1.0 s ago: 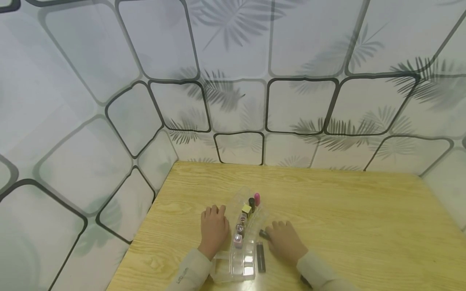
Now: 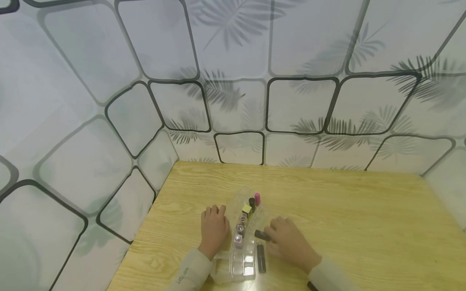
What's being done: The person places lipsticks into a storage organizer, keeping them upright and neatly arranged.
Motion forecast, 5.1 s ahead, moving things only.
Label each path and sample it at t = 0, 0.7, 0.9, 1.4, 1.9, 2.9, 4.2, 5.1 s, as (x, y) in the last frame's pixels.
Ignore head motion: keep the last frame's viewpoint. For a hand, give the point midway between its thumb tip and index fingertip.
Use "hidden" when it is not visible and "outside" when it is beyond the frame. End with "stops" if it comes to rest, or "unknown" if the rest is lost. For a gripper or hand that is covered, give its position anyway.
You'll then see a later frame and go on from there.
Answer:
black lipstick tube: (263, 236) (247, 244) (245, 246) (241, 245) (238, 247) (238, 251) (235, 248) (235, 249)
right hand: (267, 238) (249, 247) (244, 248) (238, 247) (235, 250) (236, 252) (258, 248) (232, 249)

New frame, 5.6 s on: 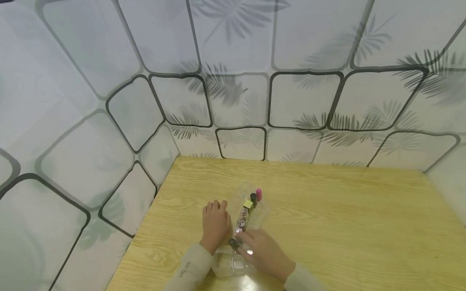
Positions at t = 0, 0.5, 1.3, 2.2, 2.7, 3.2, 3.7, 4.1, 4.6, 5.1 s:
dark lipstick tube with silver end: (262, 256) (262, 256) (262, 253) (265, 244) (265, 243) (266, 241) (262, 238) (257, 240) (243, 250) (239, 256)
right hand: (237, 243) (258, 238) (262, 244) (266, 244) (267, 245) (266, 242) (261, 238) (252, 239) (239, 249) (236, 258)

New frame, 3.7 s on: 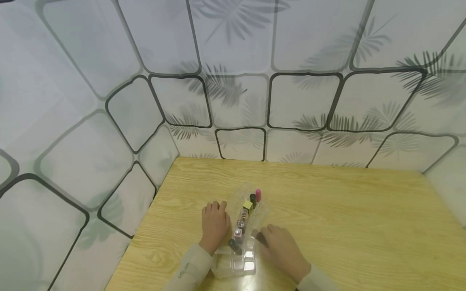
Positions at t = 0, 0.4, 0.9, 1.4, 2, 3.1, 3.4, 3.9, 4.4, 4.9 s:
dark lipstick tube with silver end: (261, 238) (256, 241) (243, 251) (239, 256) stops
right hand: (260, 239) (251, 240) (238, 250) (235, 258) (233, 258) (234, 259) (233, 255) stops

